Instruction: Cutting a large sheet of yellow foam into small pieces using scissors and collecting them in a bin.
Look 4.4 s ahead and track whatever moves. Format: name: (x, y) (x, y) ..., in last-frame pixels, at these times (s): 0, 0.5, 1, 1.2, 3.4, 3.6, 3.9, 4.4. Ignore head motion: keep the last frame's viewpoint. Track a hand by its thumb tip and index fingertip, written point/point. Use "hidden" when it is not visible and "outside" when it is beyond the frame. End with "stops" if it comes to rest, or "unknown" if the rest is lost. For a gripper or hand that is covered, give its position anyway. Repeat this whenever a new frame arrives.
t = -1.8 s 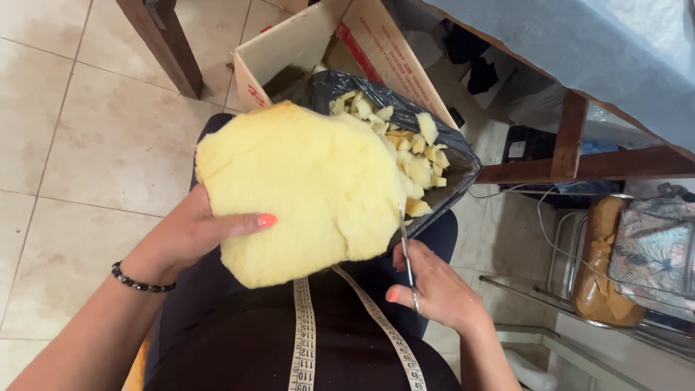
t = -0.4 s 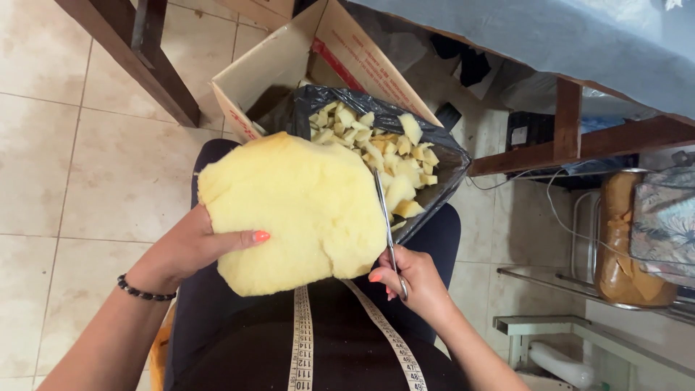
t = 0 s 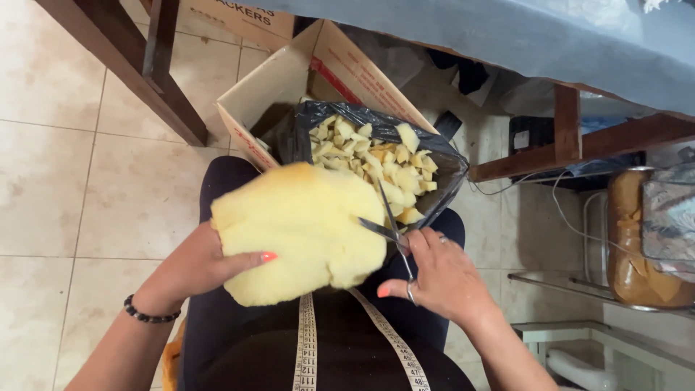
large yellow foam sheet: (301, 232) (307, 227) (303, 227) (314, 221) hidden hidden hidden hidden
metal scissors: (399, 241) (389, 240) (403, 241) (398, 239) (406, 176) (398, 176) (409, 183) (524, 213)
small yellow foam scrap: hidden hidden hidden hidden (407, 165) (401, 167) (416, 167) (520, 161)
left hand: (269, 259)/(278, 220) (288, 245)/(282, 221) (287, 241)/(283, 216) (299, 229)/(296, 199) unknown
right hand: (380, 291)/(407, 250) (371, 273)/(396, 269) (392, 299)/(409, 250) (382, 280)/(399, 247) (396, 187)/(402, 190) (391, 188)/(395, 189) (404, 196)/(405, 198) (518, 241)/(530, 221)

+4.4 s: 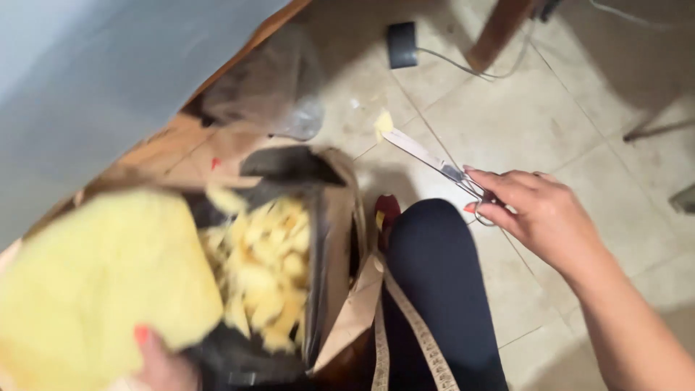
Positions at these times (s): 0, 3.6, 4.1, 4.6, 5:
large yellow foam sheet: hidden hidden hidden (104, 318) outside
metal scissors: (452, 174) (394, 191) (445, 190) (347, 301) outside
small yellow foam scrap: hidden (375, 184) (413, 149) hidden hidden
right hand: (470, 216)/(466, 180) (406, 202)/(409, 206) (453, 225)/(457, 206) (367, 368)/(378, 349) outside

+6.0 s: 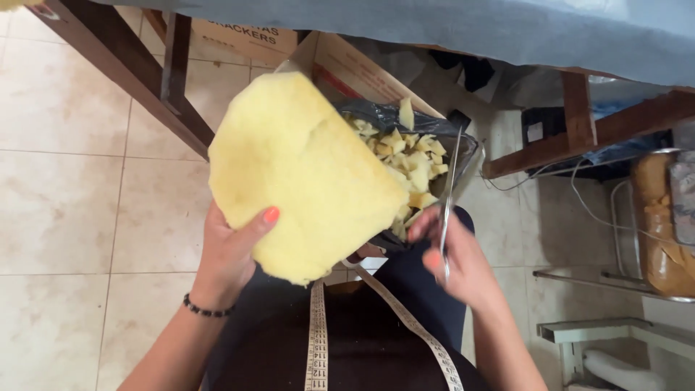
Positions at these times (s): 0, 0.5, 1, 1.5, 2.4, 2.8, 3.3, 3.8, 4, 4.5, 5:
large yellow foam sheet: (301, 177) (291, 196) (303, 187) (299, 188) (306, 178) (307, 175) (303, 140) (390, 172) (378, 170) (309, 187) (308, 184)
metal scissors: (447, 206) (388, 254) (385, 234) (388, 239) (393, 239) (387, 224) (428, 223) (490, 203) (485, 201) (426, 264) (398, 237)
left hand: (280, 203)/(256, 170) (275, 229)/(251, 183) (287, 209)/(268, 173) (274, 203)/(249, 168) (295, 217)/(259, 181) (305, 218)/(273, 180) (301, 219)/(275, 178) (318, 201)/(345, 180) (284, 209)/(295, 150) (288, 231)/(288, 183) (290, 228)/(286, 183)
right hand: (422, 261)/(411, 223) (384, 292)/(372, 272) (368, 263)/(373, 279) (380, 274)/(368, 270) (359, 267)/(383, 251) (366, 247)/(376, 265) (471, 257)/(400, 260) (452, 224)/(442, 192) (441, 220)/(436, 190) (421, 281)/(401, 266) (380, 274)/(396, 282)

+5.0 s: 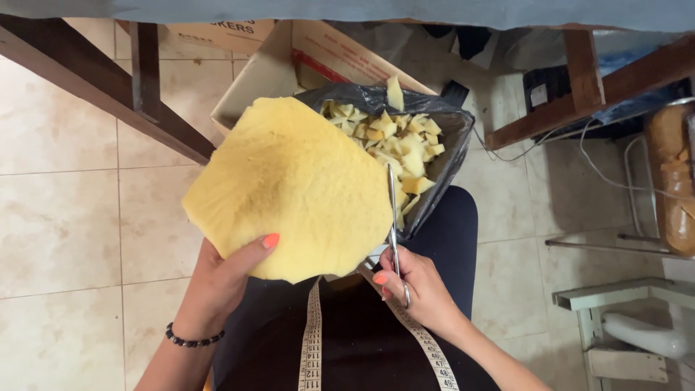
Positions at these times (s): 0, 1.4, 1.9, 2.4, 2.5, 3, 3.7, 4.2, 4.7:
large yellow foam sheet: (288, 190) (294, 199) (282, 185) (289, 184) (288, 182) (289, 199) (273, 188) (290, 198) (275, 187)
metal scissors: (393, 234) (390, 231) (385, 251) (386, 236) (386, 236) (380, 225) (385, 248) (378, 231) (387, 229)
left hand: (272, 239)/(266, 191) (274, 241)/(268, 194) (272, 236)/(255, 187) (279, 232)/(263, 186) (277, 230)/(262, 185) (289, 248)/(261, 203) (261, 233)/(236, 187) (276, 239)/(257, 197) (261, 231)/(239, 183)
right hand: (376, 275)/(395, 279) (371, 266)/(396, 271) (373, 292)/(383, 274) (361, 273)/(388, 279) (362, 275)/(389, 277) (361, 254)/(372, 272) (370, 283)/(379, 268) (358, 263)/(373, 272) (376, 270)/(384, 274)

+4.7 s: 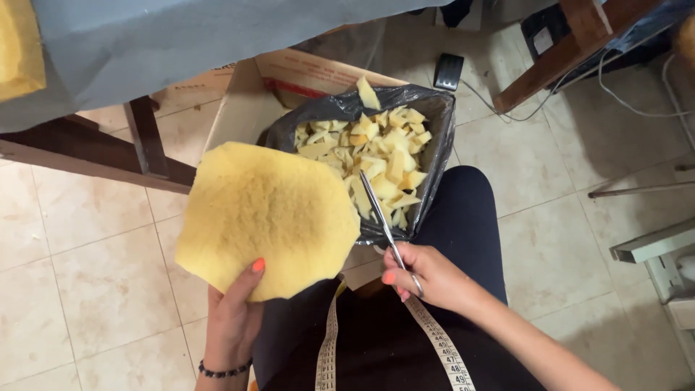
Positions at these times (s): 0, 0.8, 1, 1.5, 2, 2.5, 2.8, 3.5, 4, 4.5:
large yellow foam sheet: (267, 220) (283, 230) (281, 229) (286, 236) (284, 230) (312, 202) (332, 195) (280, 240) (288, 249) (286, 246)
metal scissors: (388, 232) (377, 237) (383, 235) (381, 242) (385, 245) (442, 194) (449, 185) (428, 234) (391, 233) (402, 233)
left hand: (261, 266)/(235, 225) (279, 273)/(255, 233) (274, 273)/(253, 233) (277, 277)/(263, 234) (271, 271)/(257, 233) (265, 235)/(276, 219) (265, 244)/(276, 219) (265, 268)/(256, 218) (276, 275)/(264, 227) (273, 269)/(265, 222)
right hand: (384, 277)/(396, 278) (363, 276)/(396, 271) (376, 270)/(397, 275) (380, 289)/(398, 276) (379, 278)/(396, 283) (460, 232)/(426, 238) (418, 210)/(429, 219) (428, 276)/(408, 251) (381, 278)/(393, 272) (388, 258)/(408, 268)

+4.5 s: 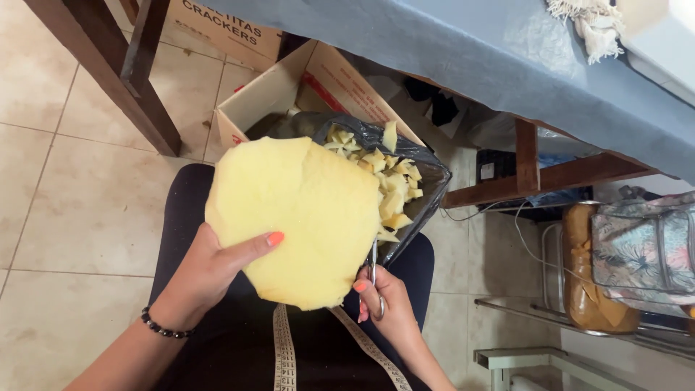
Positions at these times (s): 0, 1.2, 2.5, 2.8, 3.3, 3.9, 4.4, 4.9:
metal scissors: (375, 261) (390, 249) (381, 256) (382, 278) (367, 265) (380, 270) (364, 258) (378, 259)
left hand: (277, 237)/(277, 190) (288, 234)/(291, 212) (263, 223)/(275, 193) (265, 222)/(283, 198) (275, 217)/(284, 195) (275, 218)/(274, 182) (282, 228)/(269, 190) (278, 231)/(271, 192)
right hand: (354, 278)/(364, 294) (376, 286)/(384, 286) (370, 295)/(380, 302) (394, 319)/(364, 308) (350, 298)/(362, 304) (359, 319)/(380, 293) (339, 295)/(367, 293) (357, 309)/(386, 282)

